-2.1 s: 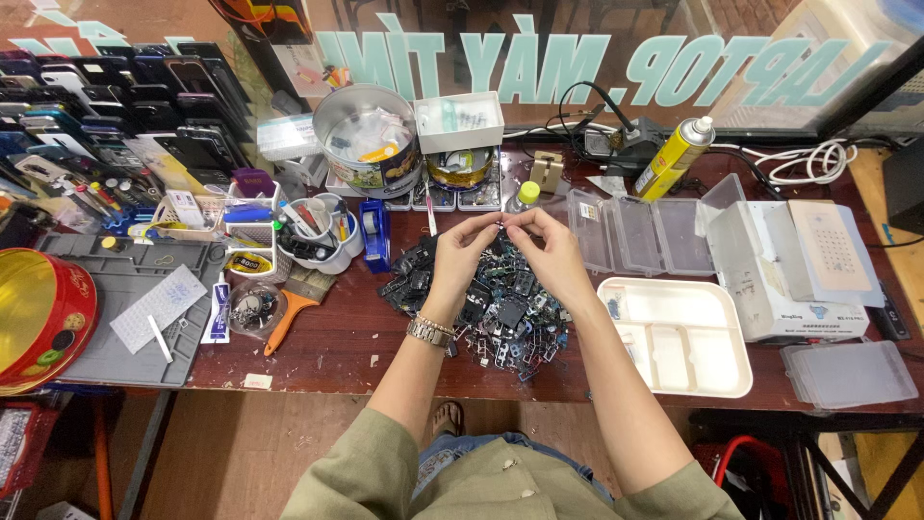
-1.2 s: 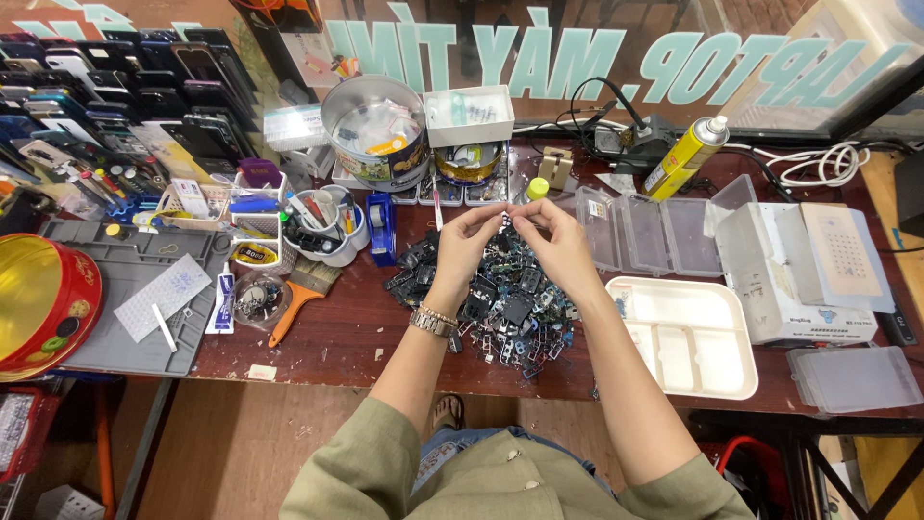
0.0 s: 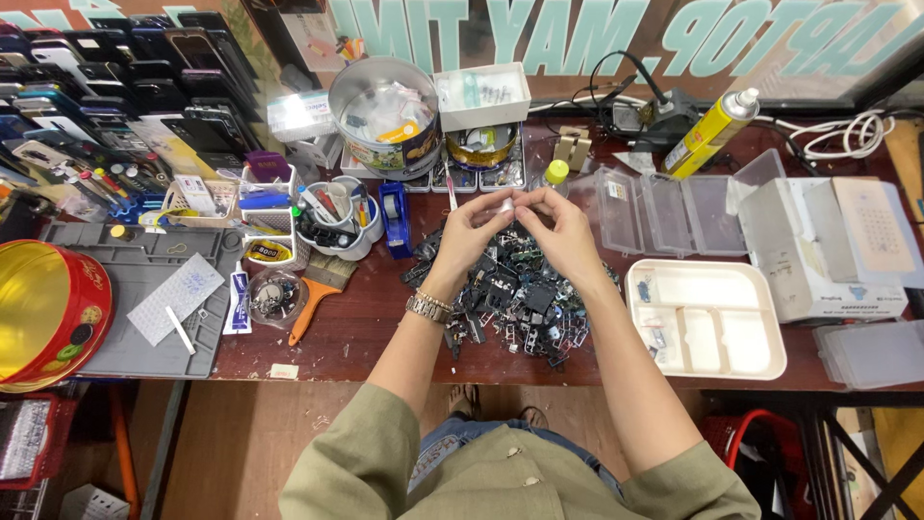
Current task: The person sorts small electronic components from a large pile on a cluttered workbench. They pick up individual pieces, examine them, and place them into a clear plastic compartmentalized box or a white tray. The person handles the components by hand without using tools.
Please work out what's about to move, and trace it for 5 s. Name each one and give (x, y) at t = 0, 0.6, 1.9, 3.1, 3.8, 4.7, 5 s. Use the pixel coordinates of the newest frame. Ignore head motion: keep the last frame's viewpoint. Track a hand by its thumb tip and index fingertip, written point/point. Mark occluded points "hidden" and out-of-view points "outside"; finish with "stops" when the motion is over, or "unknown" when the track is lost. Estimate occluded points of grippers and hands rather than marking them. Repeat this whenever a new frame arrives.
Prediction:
black square cover plate: hidden hidden (474, 248) (497, 218) (500, 197) (613, 251) (651, 256)
left hand: (512, 214)/(513, 192) (480, 212)/(481, 203) (463, 245)/(464, 238) (478, 217)/(488, 209) (485, 203)/(511, 183) (595, 247)/(599, 238) (623, 258)/(624, 254)
right hand: (519, 211)/(519, 206) (508, 217)/(510, 209) (496, 263)/(497, 252) (508, 217)/(503, 212) (500, 229)/(503, 215) (625, 252)/(622, 244) (670, 264)/(666, 254)

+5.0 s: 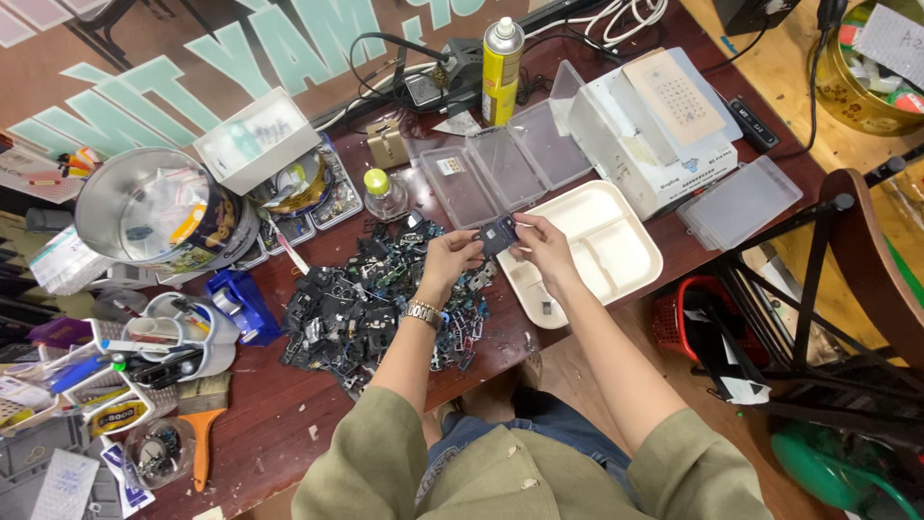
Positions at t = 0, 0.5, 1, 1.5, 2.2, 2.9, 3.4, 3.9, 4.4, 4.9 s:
black square cover plate: (497, 235) (531, 211) (462, 192) (434, 178) stops
narrow black and silver bracket: hidden hidden hidden hidden hidden hidden (393, 298) (386, 292) (377, 282) (382, 267)
left hand: (479, 244)/(481, 237) (471, 220)/(461, 209) (447, 235)/(440, 229) (446, 237)/(441, 232) (445, 237)/(435, 228) (344, 321)/(346, 318) (354, 323)/(356, 316) (372, 306)/(371, 300) (366, 301)/(369, 292) (361, 304)/(366, 297)
right hand: (520, 231)/(514, 220) (545, 214)/(546, 203) (472, 198)/(466, 187) (457, 194)/(443, 182) (457, 217)/(441, 201) (381, 328)/(378, 314) (403, 299)/(399, 289) (408, 295)/(401, 283) (387, 276)/(382, 275) (401, 254)/(396, 253)

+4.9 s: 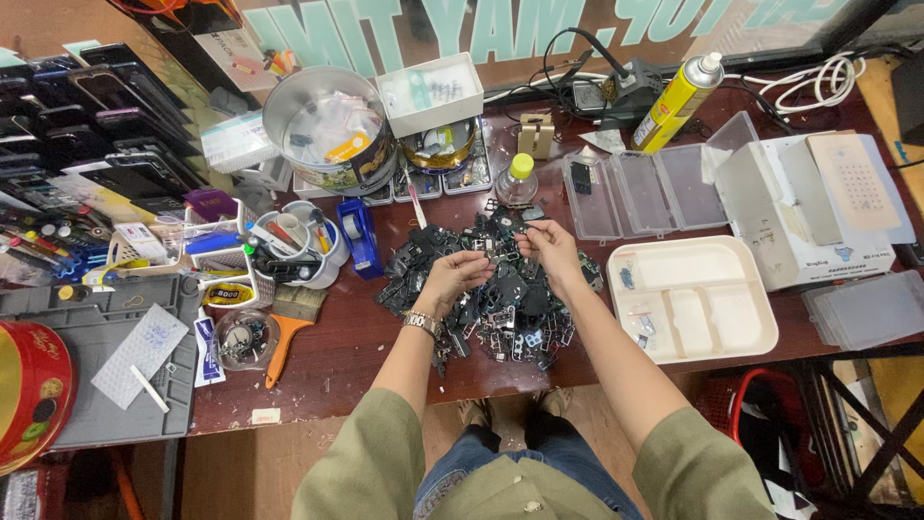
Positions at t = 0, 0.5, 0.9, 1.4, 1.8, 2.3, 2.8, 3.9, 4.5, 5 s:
narrow black and silver bracket: (508, 235) (490, 234) (487, 233) (492, 236) (512, 237) (559, 234) (625, 232) (624, 171) stops
left hand: (482, 261)/(485, 257) (484, 249)/(485, 244) (485, 251)/(485, 248) (479, 242)/(481, 238) (497, 235)/(505, 227) (539, 230)/(551, 224) (628, 230)/(617, 233) (628, 230)/(619, 195) (627, 231)/(619, 205) (612, 223)/(611, 208)
right hand: (531, 230)/(526, 228) (507, 246)/(502, 232) (498, 246)/(494, 243) (501, 248)/(504, 241) (525, 245)/(522, 235) (579, 236)/(575, 227) (632, 247)/(633, 239) (634, 193)/(634, 179) (646, 205)/(638, 188) (624, 209)/(620, 192)

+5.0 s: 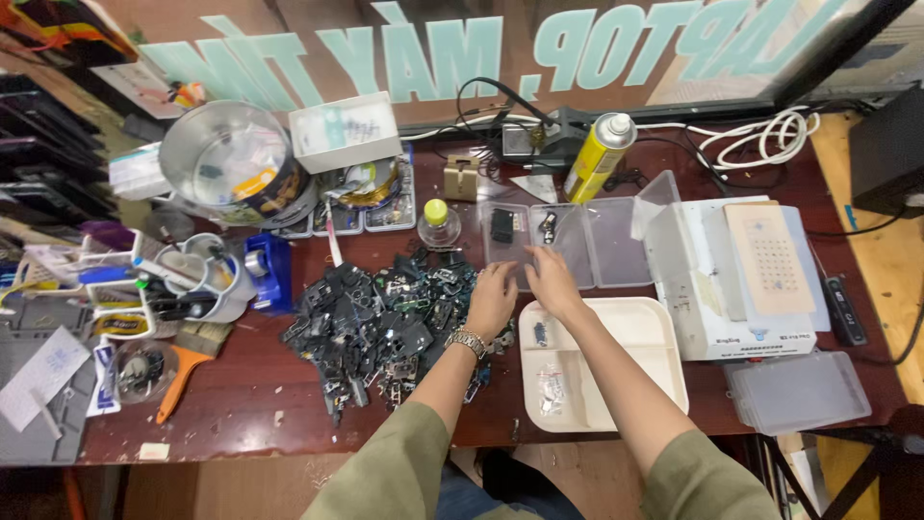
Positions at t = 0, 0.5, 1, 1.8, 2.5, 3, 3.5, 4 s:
black cover plate with camera rings: hidden hidden hidden (391, 264) (444, 282) (529, 245) (511, 219) (507, 222)
left hand: (511, 281)/(514, 265) (369, 294)/(371, 290) (349, 321)/(357, 313) (381, 282)/(383, 271) (404, 285)/(410, 281) (491, 252)/(493, 256) (490, 255)/(491, 259) (489, 259)/(484, 253)
right hand: (527, 266)/(526, 247) (431, 306)/(432, 293) (373, 297)/(381, 295) (402, 282)/(409, 277) (458, 285)/(459, 287) (537, 249)/(548, 243) (508, 226)/(516, 213) (492, 255)/(494, 252)

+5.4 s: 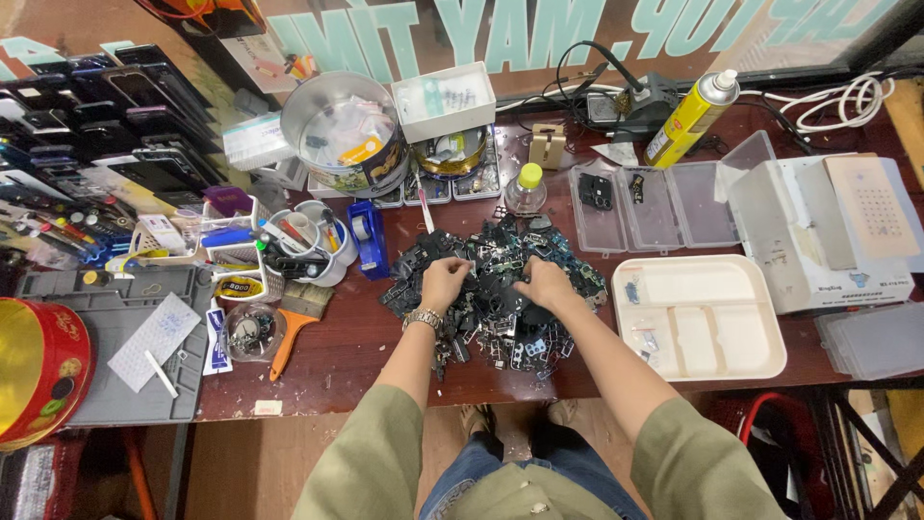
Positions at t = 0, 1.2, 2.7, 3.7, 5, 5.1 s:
black perforated cover plate: (504, 290) (541, 253) (583, 184) stops
dark rectangular shield plate: hidden hidden hidden (549, 280) (620, 239) (612, 227)
left hand: (468, 265)/(467, 265) (533, 239)/(540, 226) (576, 248)/(575, 231) (522, 272)/(527, 270) (577, 255)/(579, 234) (581, 259)/(582, 239)
right hand: (517, 287)/(530, 271) (549, 279)/(556, 266) (592, 225)/(592, 204) (551, 288)/(567, 277) (623, 248)/(622, 241) (621, 236)/(626, 223)

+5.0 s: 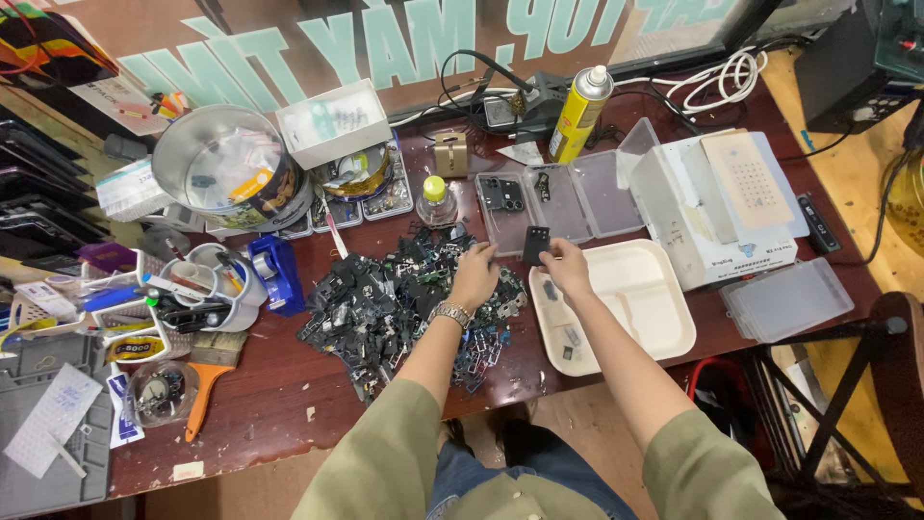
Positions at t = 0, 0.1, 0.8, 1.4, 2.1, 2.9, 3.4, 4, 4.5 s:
narrow black and silver bracket: (543, 186) (543, 186) (543, 186) (543, 186) (543, 186) (543, 186) (543, 186) (541, 192) (592, 184)
dark rectangular shield plate: (536, 246) (528, 234) (506, 226) (506, 226) (506, 226) (506, 226) hidden hidden hidden
shiny silver shield plate: hidden hidden hidden (493, 289) (501, 276) (500, 243) stops
left hand: (493, 268)/(494, 246) (500, 270)/(499, 250) (466, 257)/(469, 251) (471, 287)/(474, 279) (490, 272)/(494, 268) (498, 274)/(497, 260) (521, 231)/(516, 222) (549, 236)/(539, 217) (562, 226)/(550, 216)
right hand: (539, 255)/(539, 247) (538, 242)/(541, 228) (514, 263)/(507, 258) (512, 299)/(514, 291) (518, 282)/(517, 276) (512, 244)/(506, 237) (562, 200)/(564, 198) (542, 200)/(551, 190) (593, 191)/(601, 182)

